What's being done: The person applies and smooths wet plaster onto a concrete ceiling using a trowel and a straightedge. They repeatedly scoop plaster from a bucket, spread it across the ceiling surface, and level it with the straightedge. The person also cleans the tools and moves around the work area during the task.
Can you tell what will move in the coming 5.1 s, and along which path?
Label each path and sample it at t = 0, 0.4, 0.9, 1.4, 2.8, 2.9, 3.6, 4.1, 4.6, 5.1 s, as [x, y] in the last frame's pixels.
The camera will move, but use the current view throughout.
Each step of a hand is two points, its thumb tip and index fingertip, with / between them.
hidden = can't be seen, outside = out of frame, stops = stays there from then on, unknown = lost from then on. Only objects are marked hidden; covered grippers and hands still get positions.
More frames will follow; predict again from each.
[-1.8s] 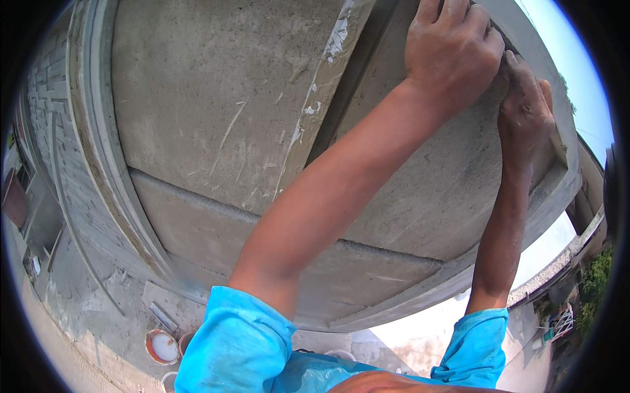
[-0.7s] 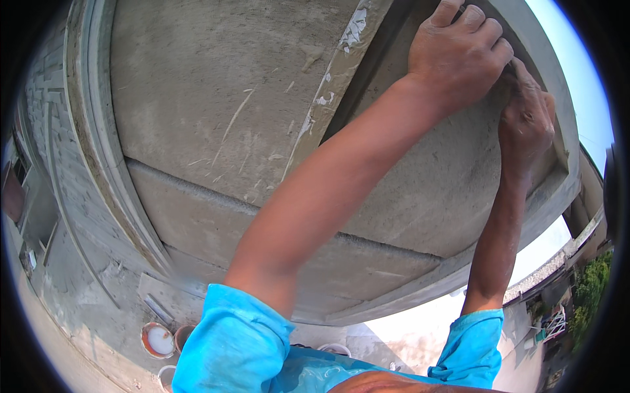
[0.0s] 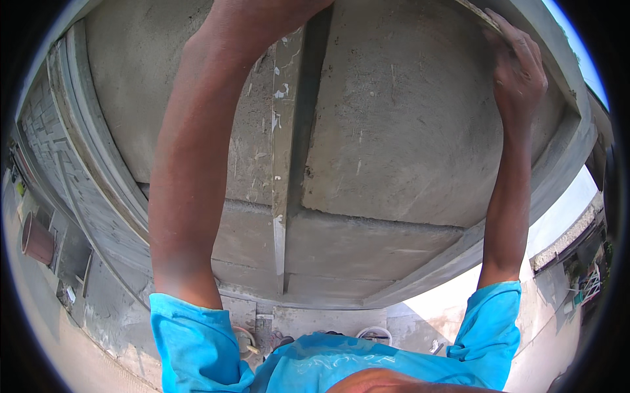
notched wooden straightedge: [467, 6] [472, 15] [442, 28] [390, 61] [356, 157] [356, 158] [349, 178] [347, 189] [341, 205] [339, 208]
left hand: outside outside outside [309, 41]/[322, 32] [296, 162]/[304, 151] [296, 164]/[304, 152] [294, 185]/[300, 174] [293, 193]/[298, 186] [291, 213]/[295, 204] [291, 215]/[295, 206]
right hand: [499, 39]/[496, 23] [496, 41]/[488, 21] [488, 65]/[477, 43] [473, 105]/[459, 82] [425, 183]/[413, 168] [423, 184]/[412, 169] [412, 197]/[400, 187] [407, 206]/[396, 197] [398, 220]/[385, 212] unknown

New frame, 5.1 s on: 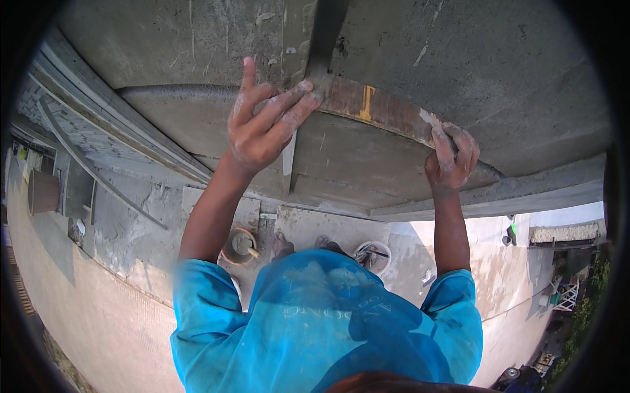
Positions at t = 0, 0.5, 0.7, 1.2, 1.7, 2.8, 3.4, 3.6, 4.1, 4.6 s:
notched wooden straightedge: [378, 107] [375, 109] [375, 109] [370, 117] [367, 120] [377, 155] [289, 216] [275, 240] [245, 298] [239, 282]
left hand: [308, 107]/[316, 95] [306, 109]/[315, 100] [307, 109]/[315, 99] [304, 116]/[311, 106] [303, 120]/[309, 111] [347, 206]/[339, 185] [298, 246]/[295, 240] [280, 261]/[280, 259] [247, 309]/[248, 309] [239, 287]/[244, 286]

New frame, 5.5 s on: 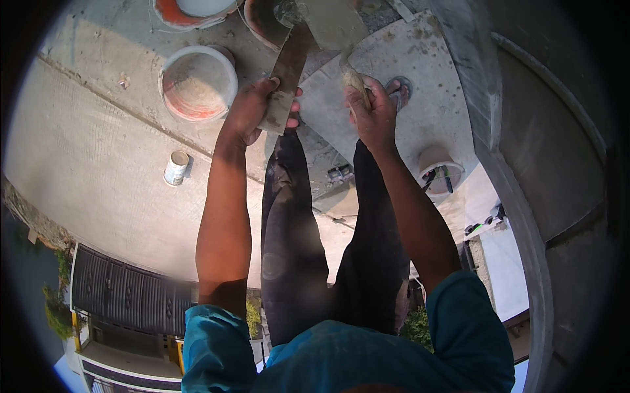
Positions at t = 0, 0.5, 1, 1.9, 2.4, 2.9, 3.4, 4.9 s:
notched wooden straightedge: [287, 75] [287, 76] [291, 74] [286, 60] [272, 45] [274, 61] [269, 59] [273, 65]
wooden-handled metal trowel: [337, 34] [355, 28] [335, 29] [341, 30] [349, 61] [321, 58] [313, 51] [308, 32]
left hand: [274, 79]/[290, 84] [269, 89]/[291, 93] [277, 70]/[295, 81] [273, 53]/[288, 64] [265, 52]/[278, 53] [269, 70]/[280, 64] [266, 69]/[276, 60] [271, 74]/[278, 69]
right hand: [345, 90]/[351, 80] [347, 71]/[353, 67] [344, 82]/[355, 62] [371, 51]/[340, 63] [372, 132]/[381, 115] [348, 102]/[360, 90] [340, 100]/[351, 87] [321, 70]/[337, 58]

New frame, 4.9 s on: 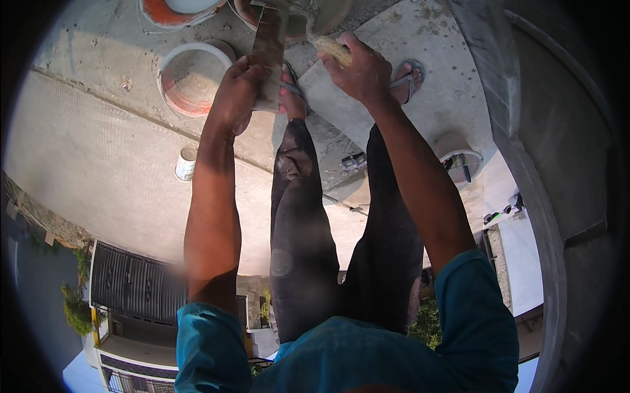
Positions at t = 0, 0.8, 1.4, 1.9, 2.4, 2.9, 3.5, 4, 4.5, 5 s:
notched wooden straightedge: [268, 54] [252, 51] [249, 47] [250, 45] [241, 36] [179, 97] [271, 3] [290, 72] [241, 45] [255, 22]
wooden-handled metal trowel: [300, 16] [319, 9] [325, 13] [353, 24] [314, 14] [560, 259] hidden hidden hidden hidden
left hand: [265, 65]/[275, 58] [248, 77]/[251, 68] [237, 82]/[236, 68] [233, 90]/[226, 74] [226, 90]/[202, 65] [194, 149]/[162, 128] [285, 165]/[213, 113] [292, 177]/[237, 142] [259, 144]/[212, 112] [260, 127]/[211, 93]
right hand: [322, 56]/[339, 41] [347, 52]/[361, 36] [355, 58]/[370, 46] [357, 63]/[375, 53] [339, 75]/[363, 61] [513, 291]/[544, 266] unknown

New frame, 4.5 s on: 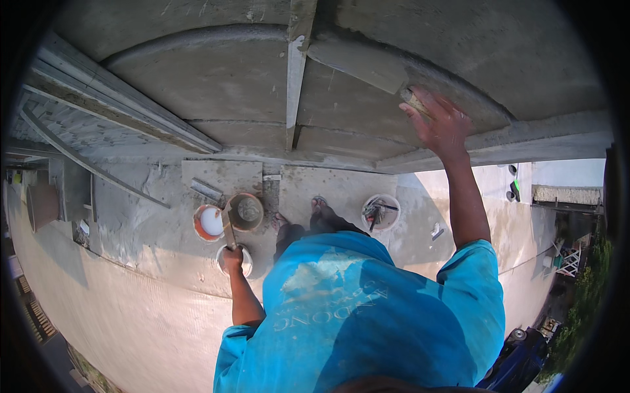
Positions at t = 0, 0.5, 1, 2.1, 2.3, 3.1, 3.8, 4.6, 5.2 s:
notched wooden straightedge: [228, 230] [229, 225] [230, 227] [229, 225] [231, 228] [267, 271] [257, 256] [326, 180] [331, 152]
wooden-handled metal trowel: [372, 69] [372, 69] [367, 63] [369, 61] [381, 87] [273, 202] [255, 211] stops
left hand: [239, 246]/[231, 247] [239, 243]/[230, 243] [241, 247]/[232, 248] [240, 243]/[231, 244] [245, 246]/[231, 247] [280, 278]/[274, 279] [269, 265]/[273, 264] [296, 198]/[291, 195] [291, 166]/[292, 163]
right hand: [405, 109]/[413, 90] [400, 107]/[412, 90] [398, 100]/[409, 85] [400, 99]/[410, 83] [398, 122]/[411, 108] [272, 215]/[273, 205] [265, 225]/[266, 209] [335, 186]/[333, 179] [347, 160]/[342, 160]

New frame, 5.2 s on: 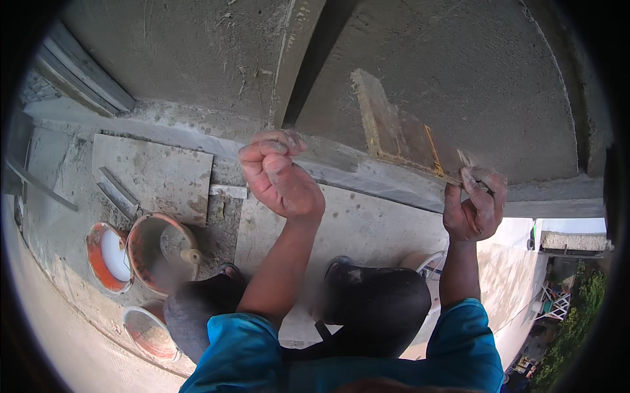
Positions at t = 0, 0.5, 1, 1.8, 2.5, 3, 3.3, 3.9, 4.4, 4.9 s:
notched wooden straightedge: [411, 142] [346, 177] [393, 126] outside outside outside outside outside outside outside
left hand: [273, 162]/[277, 152] [325, 180]/[324, 178] [262, 163]/[247, 152] [466, 81]/[500, 85] [506, 22]/[527, 13] [504, 29]/[519, 19] [500, 24]/[516, 17] [494, 24]/[510, 20] [489, 23]/[507, 19] [484, 32]/[502, 27]
right hand: [453, 177]/[459, 173] [371, 194]/[370, 189] [434, 164]/[438, 166] [542, 67]/[558, 57] [543, 75]/[550, 51] [536, 88]/[544, 57] [536, 85]/[540, 54] [539, 88]/[543, 57] [540, 90]/[543, 58] [525, 96]/[528, 60]

